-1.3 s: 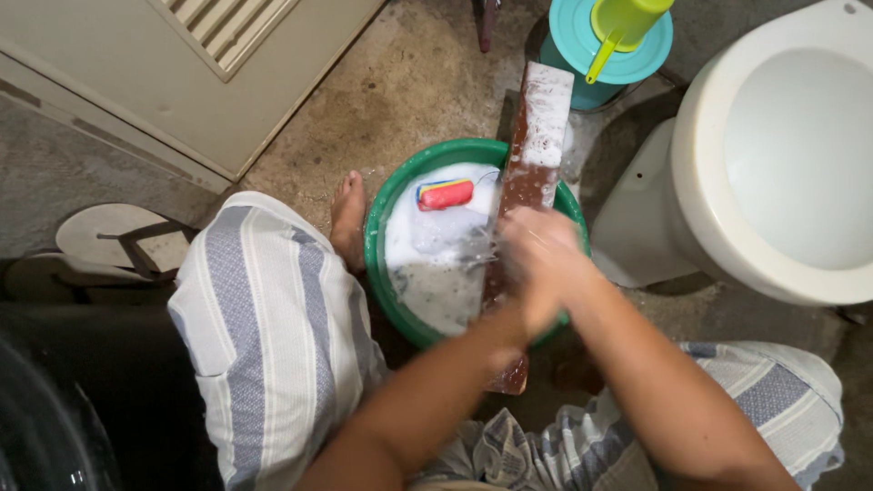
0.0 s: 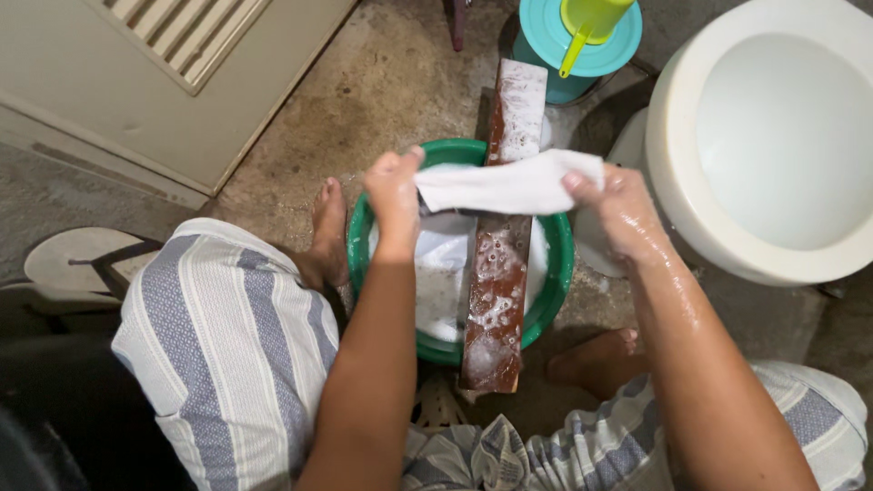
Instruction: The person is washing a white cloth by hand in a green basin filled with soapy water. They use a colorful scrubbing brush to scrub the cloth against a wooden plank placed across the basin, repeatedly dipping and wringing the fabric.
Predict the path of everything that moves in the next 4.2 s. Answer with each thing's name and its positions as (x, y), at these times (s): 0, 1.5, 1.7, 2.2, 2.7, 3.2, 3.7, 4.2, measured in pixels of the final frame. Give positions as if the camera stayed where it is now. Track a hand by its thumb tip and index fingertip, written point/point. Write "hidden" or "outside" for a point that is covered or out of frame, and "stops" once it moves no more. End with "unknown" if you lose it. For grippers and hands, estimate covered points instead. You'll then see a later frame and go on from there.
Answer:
white and black sock: (505, 187) (516, 249) (497, 243) (510, 237) (518, 196) (526, 188) (520, 220) (498, 231)
left hand: (417, 150)/(413, 173) (555, 243)/(549, 238) (492, 198)/(485, 199) (489, 196)/(480, 206) (516, 200)/(506, 201) (513, 201)/(508, 196) (586, 235)/(571, 236) (570, 242)/(562, 244)
right hand: (564, 182)/(555, 170) (511, 217)/(498, 222) (495, 217)/(483, 223) (520, 194)/(489, 213) (529, 203)/(495, 197) (549, 174)/(536, 179) (516, 198)/(500, 201) (510, 199)/(495, 197)

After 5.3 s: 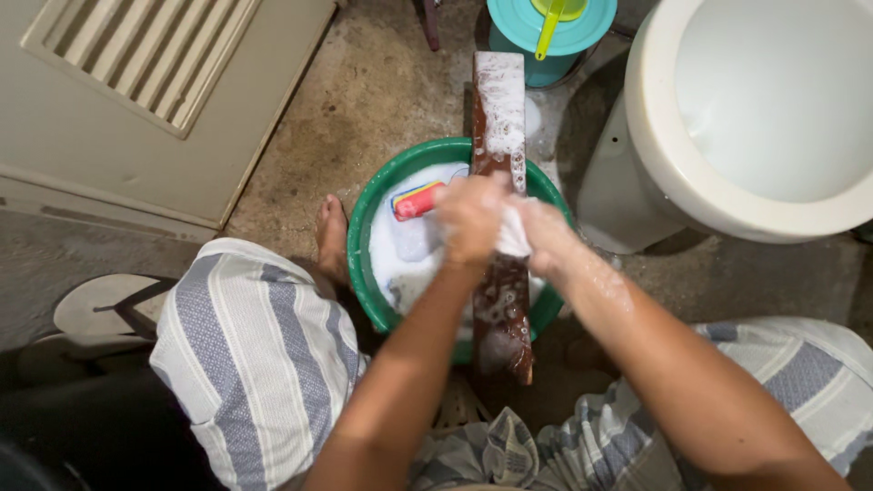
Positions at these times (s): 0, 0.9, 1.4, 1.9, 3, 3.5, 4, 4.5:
white and black sock: (511, 229) (512, 235) (504, 223) (496, 198) (505, 164) (501, 169) (503, 199) (522, 209)
left hand: (512, 188)/(504, 196) (506, 183)/(500, 195) (487, 177)/(478, 193) (497, 196)/(494, 192) (441, 171)/(454, 158) (456, 180)/(458, 170) (547, 206)/(539, 193) (557, 223)/(549, 216)
right hand: (503, 203)/(490, 210) (497, 195)/(479, 201) (507, 172)/(482, 187) (533, 161)/(486, 195) (503, 176)/(494, 126) (504, 173)/(500, 128) (503, 167)/(490, 175) (504, 170)/(502, 190)

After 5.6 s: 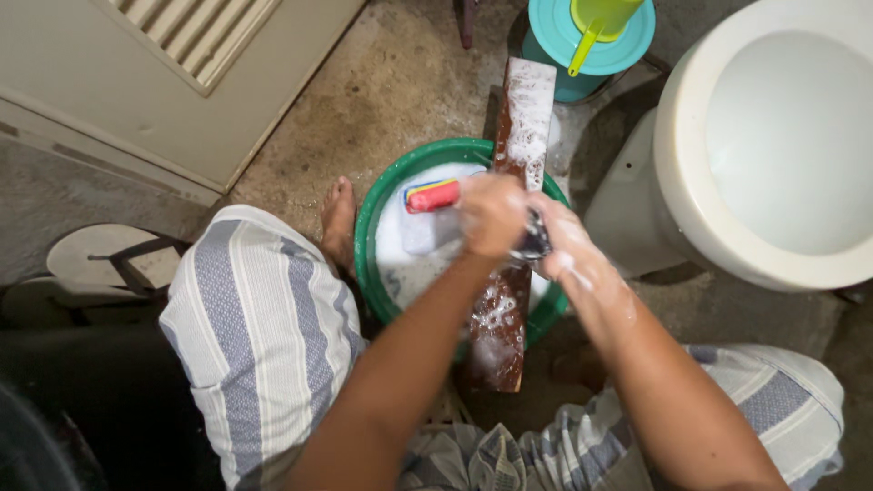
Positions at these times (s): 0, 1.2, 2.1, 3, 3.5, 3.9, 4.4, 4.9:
white and black sock: (532, 236) (517, 181) (509, 205) (482, 209) (474, 224) (502, 205) (510, 188) (501, 171)
left hand: (534, 201)/(530, 207) (498, 179)/(476, 169) (490, 210)/(481, 199) (463, 155)/(469, 169) (478, 209)/(503, 188) (478, 189)/(496, 190) (503, 173)/(493, 161) (399, 134)/(408, 141)
right hand: (517, 191)/(510, 199) (570, 152)/(516, 167) (517, 209)/(522, 185) (509, 217)/(495, 207) (510, 220)/(474, 211) (506, 215)/(485, 192) (517, 198)/(498, 185) (558, 175)/(553, 160)

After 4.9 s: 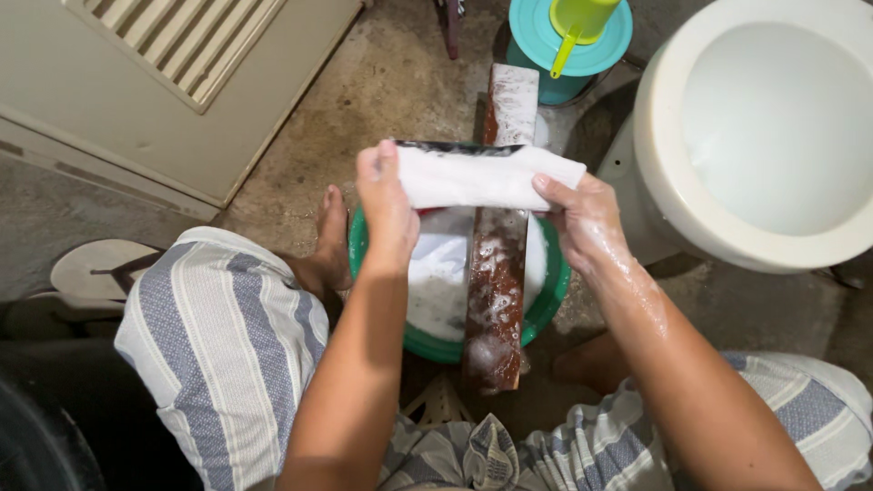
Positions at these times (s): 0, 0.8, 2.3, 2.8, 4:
white and black sock: (484, 176) (506, 263) (506, 279) (505, 291) (498, 286)
red, yellow and blue scrubbing brush: (428, 209) (428, 209) (431, 258) (520, 245) (556, 243)
left hand: (386, 145)/(395, 151) (470, 290)/(470, 289) (432, 294)/(413, 278) (503, 262)/(491, 225) (526, 256)/(520, 218)
right hand: (538, 177)/(535, 163) (528, 226)/(531, 210) (509, 310)/(516, 285) (506, 296)/(516, 267) (490, 302)/(520, 264)

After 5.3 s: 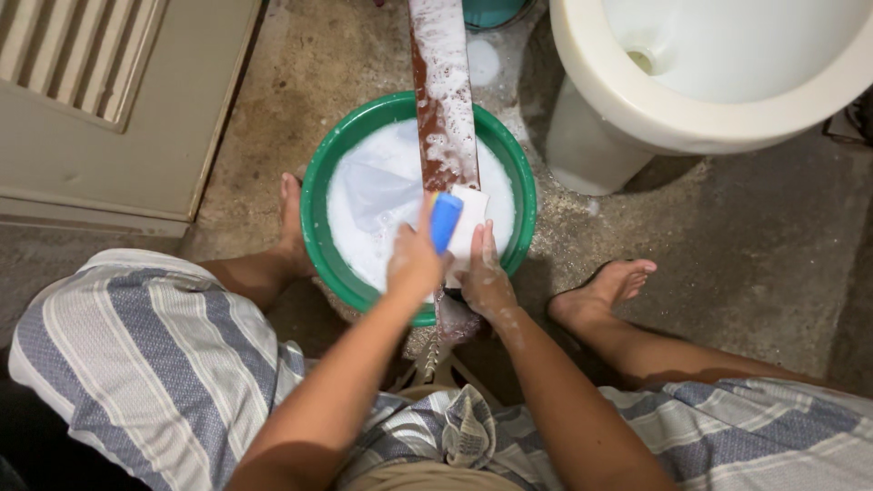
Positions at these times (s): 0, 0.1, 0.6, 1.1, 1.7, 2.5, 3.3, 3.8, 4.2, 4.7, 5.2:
white and black sock: (465, 239) (462, 235) (460, 243) (466, 249) (460, 235) hidden (464, 236) (470, 232) (463, 240) (471, 252) (476, 257)
red, yellow and blue scrubbing brush: (442, 222) (457, 234) (453, 231) (458, 182) (469, 214) (470, 189) (454, 254) (438, 166) (428, 244) (453, 178) (455, 167)
left hand: (449, 257)/(420, 197) (467, 259)/(446, 209) (460, 252)/(456, 210) (461, 200)/(448, 161) (470, 232)/(475, 198) (470, 218)/(474, 178) (451, 267)/(456, 236) (456, 182)/(427, 148) (444, 267)/(417, 229) (458, 206)/(455, 172) (465, 201)/(462, 163)
right hand: (460, 270)/(481, 226) (461, 264)/(481, 224) (469, 267)/(481, 222) (465, 274)/(485, 226) (468, 268)/(478, 229) (468, 272)/(476, 228) (467, 270)/(485, 229) (473, 255)/(486, 221) (467, 224)/(486, 196) (469, 242)/(459, 200) (466, 239)/(465, 203)

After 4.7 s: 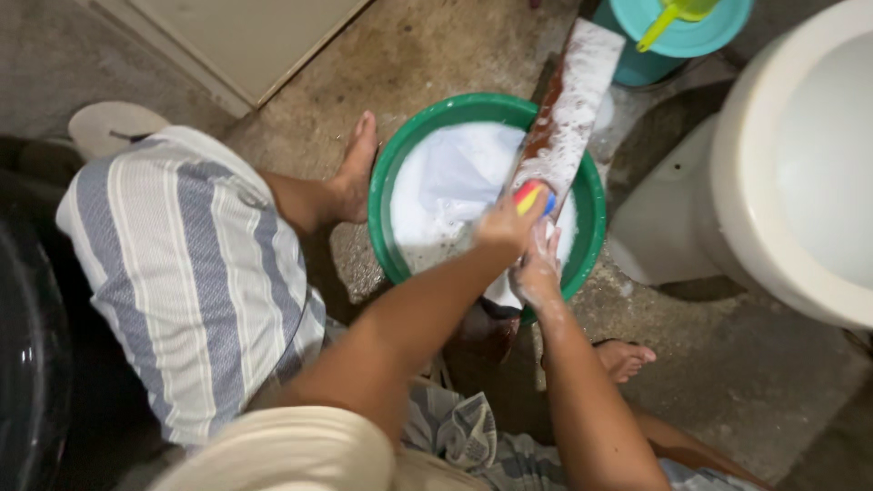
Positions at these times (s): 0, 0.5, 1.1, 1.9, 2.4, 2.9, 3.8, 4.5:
white and black sock: (511, 276) (509, 281) (512, 281) (512, 267) (522, 254) (518, 260) hidden (506, 273)
red, yellow and blue scrubbing brush: (532, 202) (540, 194) (545, 201) (480, 262) (517, 256) (489, 278) (556, 217) (481, 241)
left hand: (522, 229)/(538, 198) (533, 229)/(548, 193) (536, 238)/(549, 201) (476, 282)/(484, 252) (518, 276)/(536, 245) (482, 291)/(505, 268) (542, 237)/(568, 214) (482, 268)/(482, 215)
right hand: (514, 265)/(524, 223) (507, 260)/(525, 228) (503, 259)/(538, 224) (508, 264)/(545, 227) (502, 296)/(526, 259) (505, 303)/(532, 268) (499, 300)/(524, 275) (523, 252)/(540, 247)

